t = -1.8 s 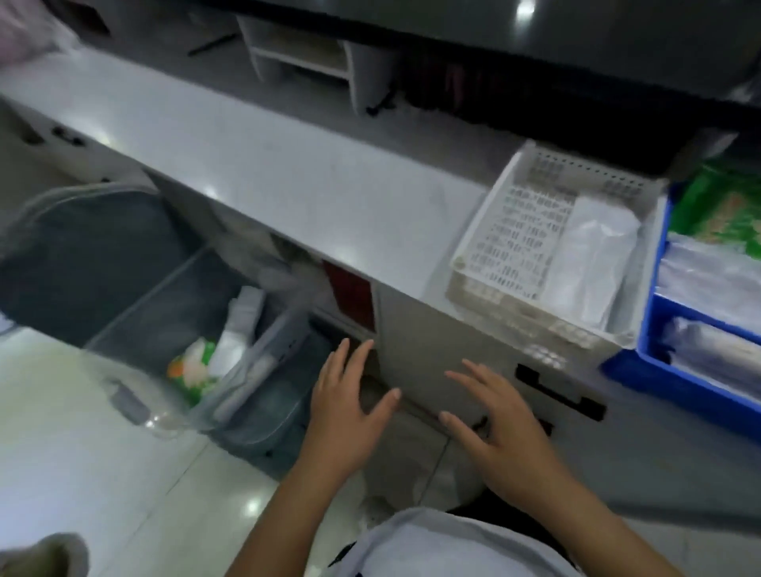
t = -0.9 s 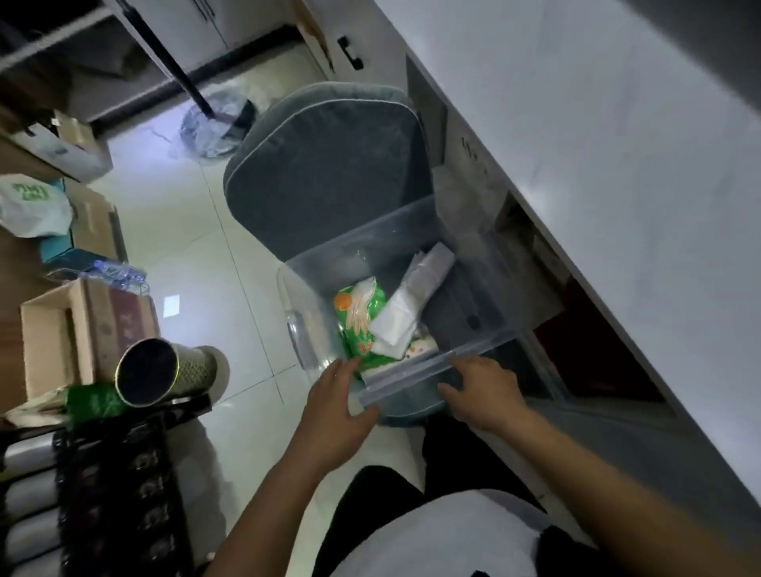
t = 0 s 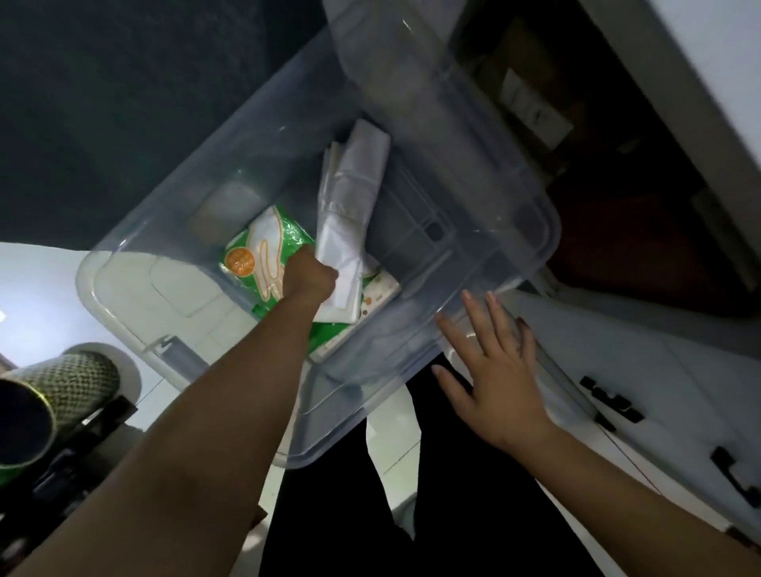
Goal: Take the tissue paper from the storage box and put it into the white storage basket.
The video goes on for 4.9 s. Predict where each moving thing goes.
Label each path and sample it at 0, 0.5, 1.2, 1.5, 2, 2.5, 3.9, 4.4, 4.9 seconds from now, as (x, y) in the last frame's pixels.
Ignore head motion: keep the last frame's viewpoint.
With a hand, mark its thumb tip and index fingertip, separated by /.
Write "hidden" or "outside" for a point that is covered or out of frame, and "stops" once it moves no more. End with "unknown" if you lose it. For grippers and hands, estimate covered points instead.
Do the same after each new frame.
white plastic bag bundle with rubber band: (351, 217) (344, 301) (443, 341) (457, 349) (469, 349) (564, 442) outside outside hidden
white plastic bag bundle with rubber band: (329, 220) (329, 220) (329, 220) (342, 231) (320, 270) (281, 468) outside outside outside
left hand: (338, 275)/(317, 258) (344, 379)/(339, 331) (311, 284)/(298, 272) (342, 249)/(315, 233) (310, 290)/(304, 259) (278, 537)/(241, 428) outside unknown
right hand: (436, 364)/(439, 316) (395, 286)/(405, 282) (449, 335)/(446, 312) (464, 348)/(468, 314) (481, 346)/(482, 303) (621, 481)/(633, 384) outside outside outside

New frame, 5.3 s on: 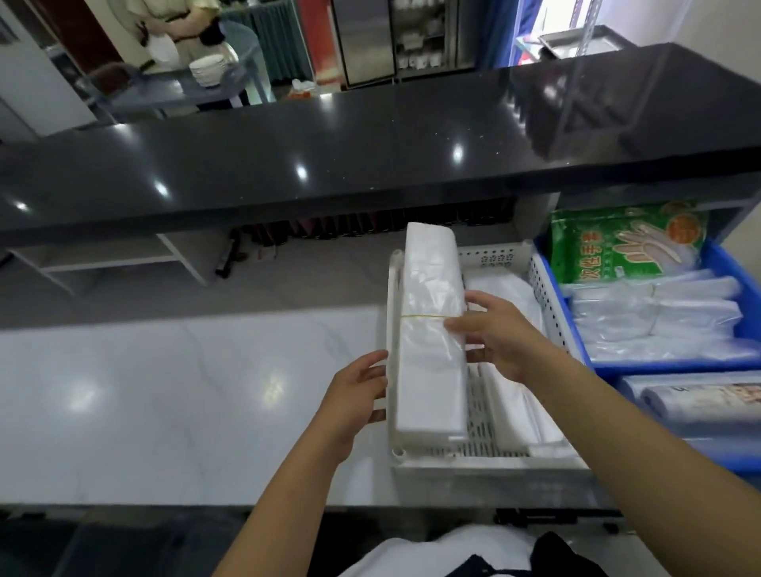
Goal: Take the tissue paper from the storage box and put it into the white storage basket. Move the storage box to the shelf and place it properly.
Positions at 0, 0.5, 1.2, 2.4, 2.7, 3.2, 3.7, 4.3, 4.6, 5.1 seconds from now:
white plastic bag bundle with rubber band: (432, 330) (425, 350) (424, 357) (414, 360) stops
left hand: (389, 377)/(392, 352) (393, 392)/(394, 359) (391, 392)/(393, 359) outside outside outside outside outside outside outside
right hand: (447, 332)/(447, 305) (428, 348)/(434, 284) (403, 317)/(402, 284) outside outside outside outside outside outside outside/(173, 572)

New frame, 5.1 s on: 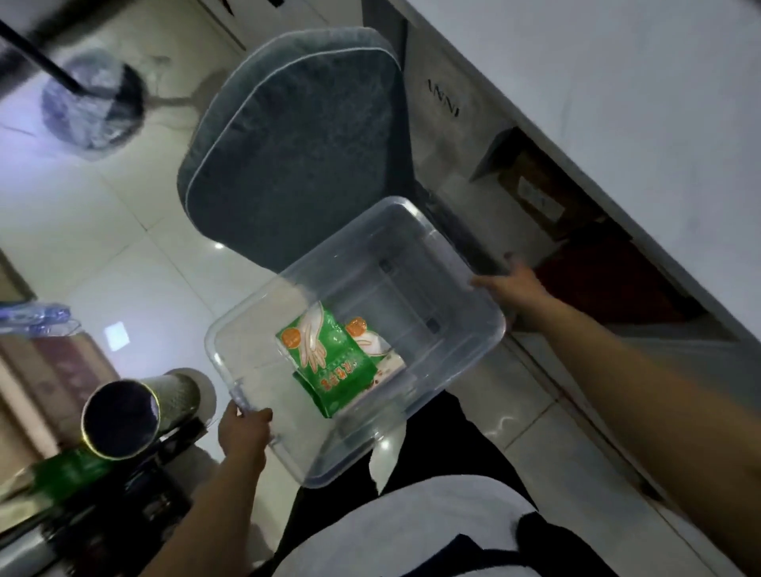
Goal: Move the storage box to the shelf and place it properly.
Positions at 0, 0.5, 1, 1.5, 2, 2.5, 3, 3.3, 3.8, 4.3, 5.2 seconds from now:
clear plastic storage box: (357, 339) (347, 349) (373, 369) (477, 479) outside outside outside outside outside outside outside
left hand: (268, 416)/(259, 402) (253, 433)/(237, 417) (240, 400)/(245, 390) (385, 401)/(389, 391) outside outside outside outside outside outside outside
right hand: (466, 281)/(498, 262) (425, 267)/(435, 273) (487, 347)/(482, 357) outside outside outside outside outside outside outside outside

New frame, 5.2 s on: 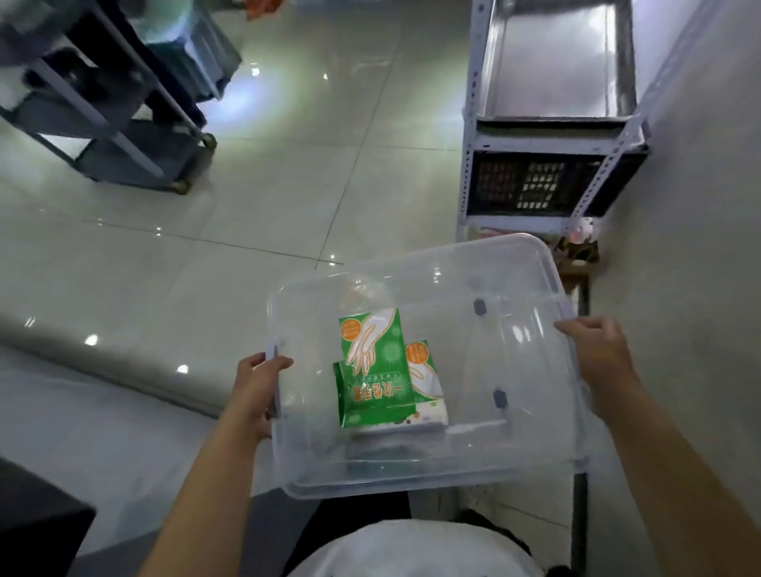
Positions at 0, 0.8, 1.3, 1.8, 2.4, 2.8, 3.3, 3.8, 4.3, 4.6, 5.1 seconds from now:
clear plastic storage box: (426, 371) (328, 138) (316, 59) outside outside (399, 33) (415, 95) (415, 118) stops
clear plastic box lid: hidden hidden hidden hidden (494, 90) (494, 90) (494, 90) (494, 90) (484, 94) (455, 83) (440, 85)
left hand: (292, 360)/(282, 356) (234, 125)/(223, 130) (240, 33)/(232, 39) outside outside outside (434, 51)/(435, 53) (443, 73)/(450, 73) (467, 74)/(472, 71) (455, 44)/(455, 41) (454, 14)/(462, 5)
right hand: (558, 323)/(570, 327) (384, 60)/(394, 67) outside outside outside (403, 36)/(401, 49) (409, 109)/(408, 119) (429, 127)/(434, 135) (442, 121)/(451, 118) (431, 94)/(437, 89) (432, 69)/(442, 63)

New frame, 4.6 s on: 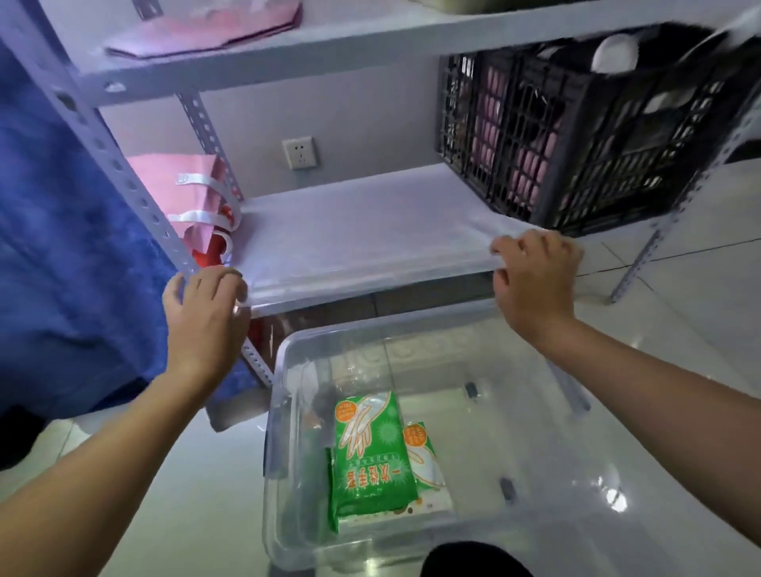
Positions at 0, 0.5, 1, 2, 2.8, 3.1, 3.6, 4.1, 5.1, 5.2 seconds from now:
clear plastic storage box: (434, 440) (434, 440) (434, 440) (434, 440) (434, 440) (434, 440) (434, 440) (431, 431) (392, 242) (389, 229)
clear plastic box lid: (386, 280) (412, 304) (407, 404) (437, 415) (432, 417) (434, 418) (431, 420) (430, 411) (387, 167) (384, 157)
left hand: (235, 307)/(237, 294) (232, 202)/(232, 154) (272, 394)/(273, 348) (302, 418)/(296, 385) (291, 422)/(281, 413) (293, 423)/(284, 409) (294, 424)/(284, 410) (280, 519)/(289, 480) (198, 274)/(198, 231) (207, 255)/(203, 220)
right hand: (517, 267)/(503, 249) (558, 176)/(545, 142) (538, 383)/(546, 356) (579, 404)/(577, 379) (555, 400)/(569, 389) (554, 398)/(570, 387) (565, 401)/(583, 390) (595, 467)/(587, 432) (563, 220)/(605, 159) (546, 199)/(604, 146)

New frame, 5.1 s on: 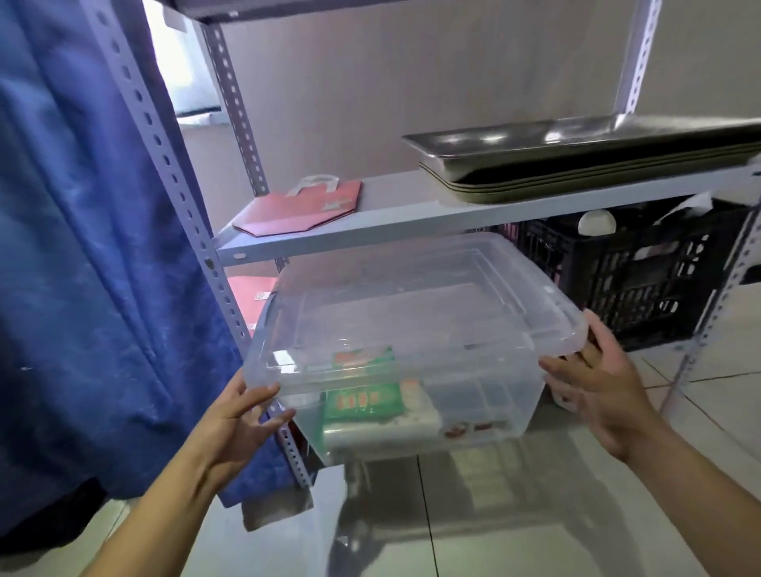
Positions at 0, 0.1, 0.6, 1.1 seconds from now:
clear plastic storage box: (414, 369) (412, 358) (406, 322) (401, 309)
clear plastic box lid: (414, 309) (411, 300) (403, 267) (397, 260)
left hand: (278, 389)/(280, 357) (285, 375)/(284, 348) (338, 328)/(321, 291) (333, 337)/(326, 277)
right hand: (541, 361)/(576, 312) (530, 342)/(576, 301) (481, 315)/(497, 269) (468, 316)/(480, 258)

